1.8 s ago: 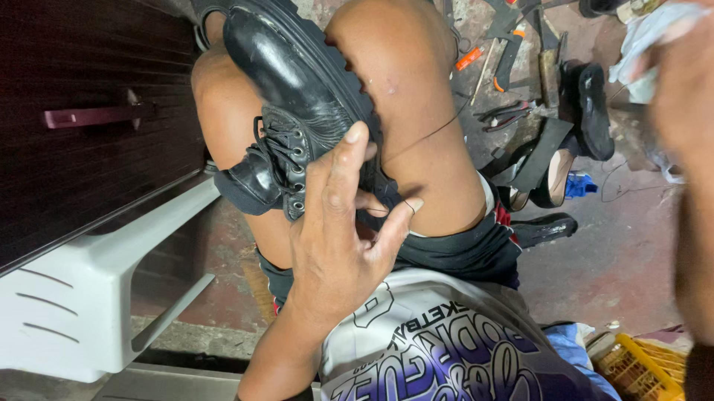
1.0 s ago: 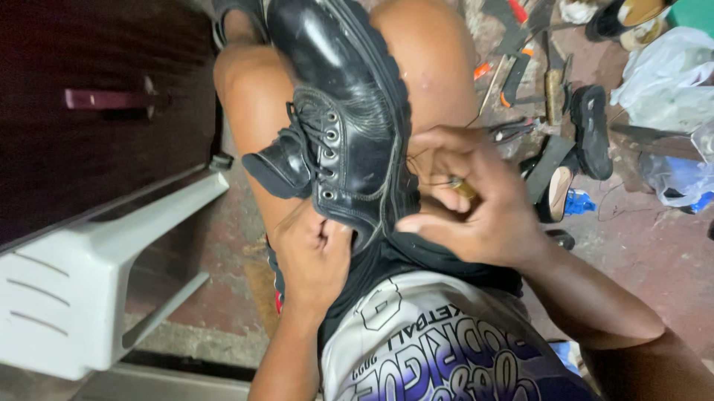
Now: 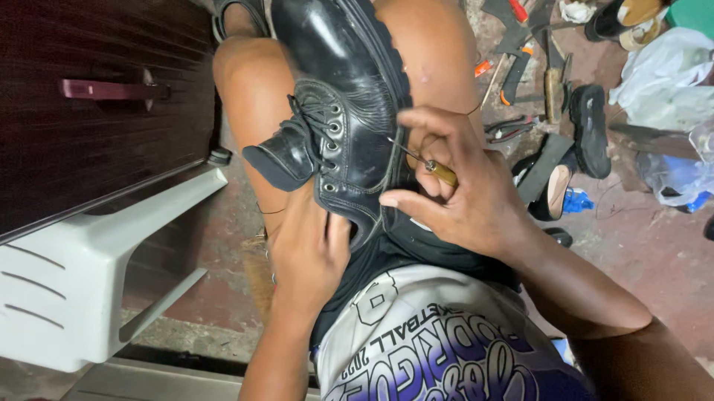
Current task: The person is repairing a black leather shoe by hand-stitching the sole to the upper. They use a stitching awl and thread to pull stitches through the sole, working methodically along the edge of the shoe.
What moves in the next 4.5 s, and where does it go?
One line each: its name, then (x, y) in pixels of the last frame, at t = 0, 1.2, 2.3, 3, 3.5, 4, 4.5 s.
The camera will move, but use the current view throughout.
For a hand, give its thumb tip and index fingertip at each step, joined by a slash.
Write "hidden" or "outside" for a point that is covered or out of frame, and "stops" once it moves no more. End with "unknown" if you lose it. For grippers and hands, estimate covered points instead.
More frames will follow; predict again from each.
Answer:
black leather lace-up shoe: (348, 123) (345, 120) (342, 107) (345, 101) (344, 101) (344, 101) (353, 105)
wooden-handled stitching awl: (437, 170) (436, 149) hidden (477, 155) (479, 150) (412, 130) (409, 134)
black stitching thread: (474, 109) (465, 94) stops
left hand: (334, 217)/(327, 193) (355, 181)/(351, 164) (372, 171)/(354, 147) (374, 153)/(362, 132) (369, 156)/(364, 138) (381, 161)/(361, 139) (386, 166)/(376, 153)
right hand: (384, 202)/(412, 111) (397, 150)/(412, 160) (513, 114)/(497, 100) (446, 144)/(425, 123) (443, 142)/(423, 121) (452, 154)/(428, 130) (449, 148)/(446, 145)

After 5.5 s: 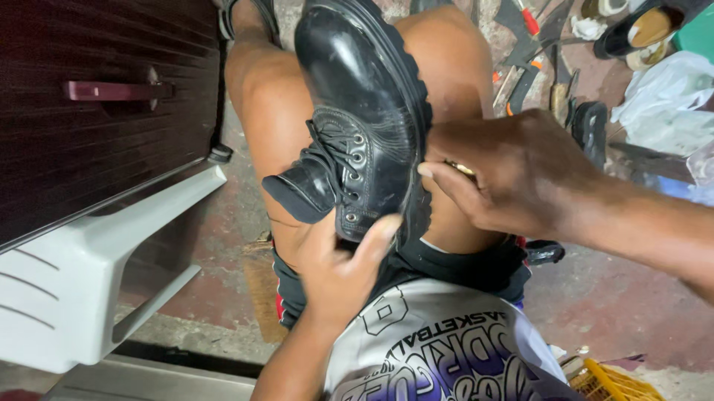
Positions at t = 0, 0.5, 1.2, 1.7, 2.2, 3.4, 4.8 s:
black leather lace-up shoe: (368, 128) (395, 137) (378, 143) (360, 137) (358, 139) (368, 138) (380, 129)
wooden-handled stitching awl: (461, 169) (513, 164) (496, 168) (434, 169) (438, 166) hidden (500, 195)
black stitching thread: (487, 134) (487, 134) (319, 231) (289, 242) (292, 237) (287, 235) (469, 193)
left hand: (387, 226)/(374, 210) (241, 255)/(211, 238) (308, 233)/(331, 232) (360, 210)/(367, 224) (365, 210)/(362, 223) (360, 210)/(371, 220) (421, 201)/(433, 146)
right hand: (430, 173)/(443, 163) (477, 170)/(469, 166) (458, 172)/(456, 167) (454, 184)/(445, 168) (458, 180)/(449, 168) (427, 186)/(479, 174) (459, 207)/(473, 195)

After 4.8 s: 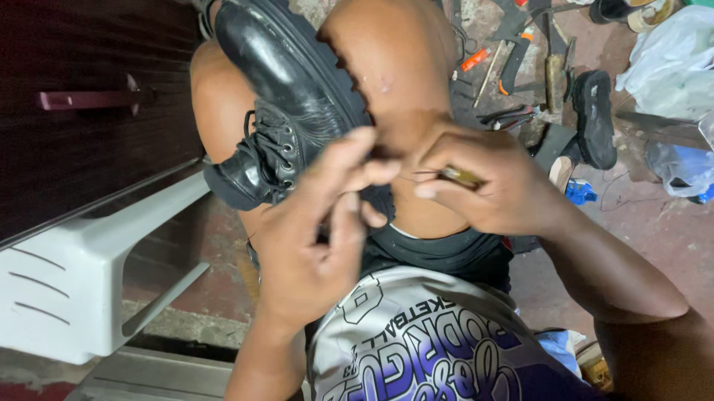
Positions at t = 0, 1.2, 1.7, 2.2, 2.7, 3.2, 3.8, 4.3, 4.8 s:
black leather lace-up shoe: (301, 117) (302, 114) (320, 141) (325, 139) (322, 128) (319, 131) (320, 121) (332, 125) (322, 119)
wooden-handled stitching awl: (455, 176) (404, 179) (433, 187) (412, 169) (455, 179) (430, 162) (383, 163) (412, 159) (440, 157)
black stitching thread: (411, 176) (443, 121) (408, 172) (269, 225) (417, 135) (402, 158) (422, 104) (394, 83) (425, 122)
left hand: (357, 188)/(358, 130) (401, 211)/(354, 144) (317, 219)/(309, 214) (224, 249)/(216, 276) (323, 200)/(322, 187) (319, 196)/(298, 236) (336, 199)/(326, 165) (332, 214)/(322, 167) (374, 186)/(360, 162)
right hand: (416, 192)/(428, 178) (436, 171)/(430, 131) (379, 217)/(393, 133) (356, 198)/(380, 127) (416, 209)/(441, 98) (400, 179)/(422, 163) (340, 150)/(363, 159) (393, 92)/(405, 121) (502, 111)/(482, 101)

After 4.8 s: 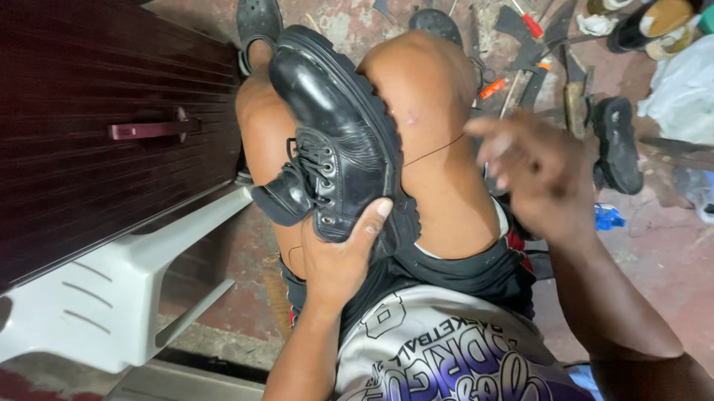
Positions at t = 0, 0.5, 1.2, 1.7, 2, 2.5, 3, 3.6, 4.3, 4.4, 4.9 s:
black leather lace-up shoe: (340, 147) (345, 147) (344, 142) (339, 148) (338, 143) (349, 150) (386, 152) (472, 115) (440, 127) (407, 137) (364, 154)
wooden-handled stitching awl: (447, 182) (472, 180) (467, 151) (397, 160) (391, 154) (401, 164) (485, 156) (569, 148) (548, 160) (517, 164) (413, 179)
black stitching thread: (433, 151) (433, 151) (433, 151) (433, 151) (433, 151) (433, 151) (433, 151) (242, 276) (386, 232) hidden hidden
left hand: (386, 208)/(374, 186) (383, 201)/(372, 177) (385, 201)/(379, 184) (387, 206)/(379, 184) (387, 193)/(375, 175) (339, 245)/(327, 232) (211, 284)/(175, 268) (181, 271)/(185, 275) (316, 283)/(324, 274) (286, 262)/(303, 263) (350, 207)/(368, 230)
right hand: (502, 143)/(485, 134) (439, 170)/(421, 152) (435, 162)/(423, 151) (427, 167)/(417, 155) (422, 164)/(423, 155) (413, 170)/(427, 163) (453, 163)/(454, 161) (537, 150)/(540, 145) (503, 156)/(509, 156) (477, 166)/(482, 166) (428, 190)/(436, 173)

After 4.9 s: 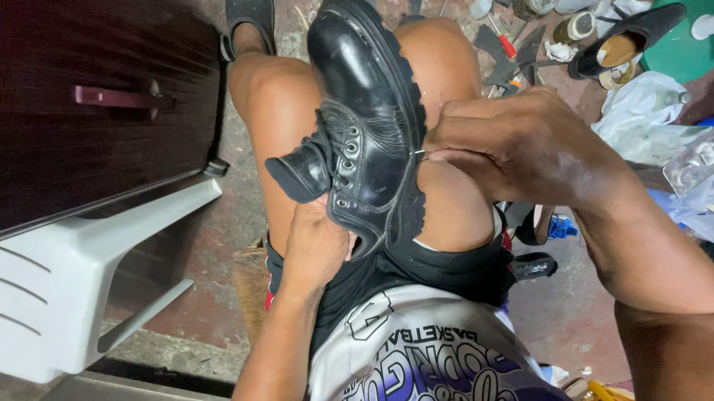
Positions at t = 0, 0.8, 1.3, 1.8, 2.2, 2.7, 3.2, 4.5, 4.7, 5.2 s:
black leather lace-up shoe: (368, 131) (353, 134) (362, 128) (362, 113) (377, 100) (366, 105) (360, 105) (361, 132) stops
wooden-handled stitching awl: (422, 151) (412, 148) (494, 140) (513, 177) hidden hidden hidden (443, 163) (442, 162) (481, 164)
black stitching thread: hidden hidden (434, 146) (453, 140) (447, 139) (415, 191) (439, 157) (302, 223) (302, 219) (444, 129)
left hand: (351, 183)/(366, 210) (355, 202)/(367, 194) (350, 203)/(363, 202) (439, 200)/(432, 177) (406, 160)/(402, 136) (441, 187)/(417, 96) (446, 190)/(407, 103) (244, 242)/(241, 264) (285, 238)/(277, 228) (350, 195)/(352, 205)
right hand: (436, 163)/(445, 146) (441, 174)/(440, 152) (449, 155)/(508, 146) (461, 186)/(516, 176) (429, 184)/(447, 145) (421, 179)/(430, 164) (623, 100)/(626, 74) (385, 188)/(416, 119) (389, 186)/(419, 114) (417, 185)/(465, 89)

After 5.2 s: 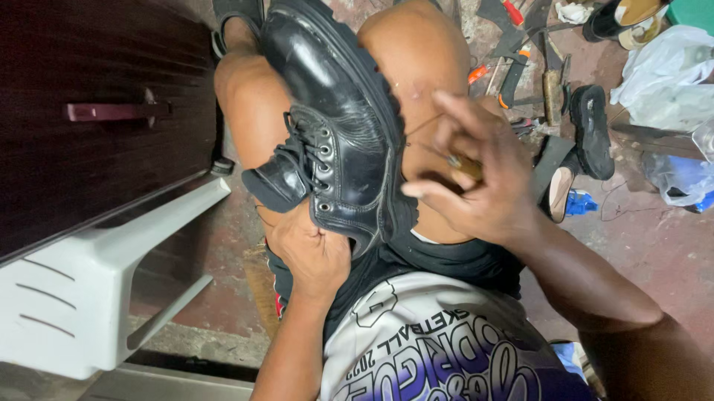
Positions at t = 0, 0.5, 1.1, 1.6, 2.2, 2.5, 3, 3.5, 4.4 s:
black leather lace-up shoe: (338, 131) (333, 131) (332, 145) (344, 137) (337, 132) (335, 130) (335, 133) (337, 132) (412, 98)
wooden-handled stitching awl: (462, 165) (487, 155) (399, 156) (448, 123) (467, 160) (461, 154) (398, 134) (441, 131) (508, 126)
black stitching thread: (422, 128) (423, 149) (434, 104) (274, 222) hidden hidden hidden hidden (371, 198)
left hand: (334, 201)/(338, 210) (325, 214)/(319, 187) (335, 213)/(334, 209) (328, 223)/(328, 203) (373, 184)/(358, 155) (373, 186)/(366, 166) (377, 192)/(367, 172) (389, 187)/(377, 171) (362, 250)/(336, 224)
right hand: (399, 188)/(437, 87) (442, 150)/(453, 158) (357, 136)/(383, 149) (469, 56)/(445, 91) (436, 152)/(418, 128) (436, 149)/(412, 123) (439, 149)/(417, 129) (409, 160)/(399, 132) (472, 119)/(475, 119)

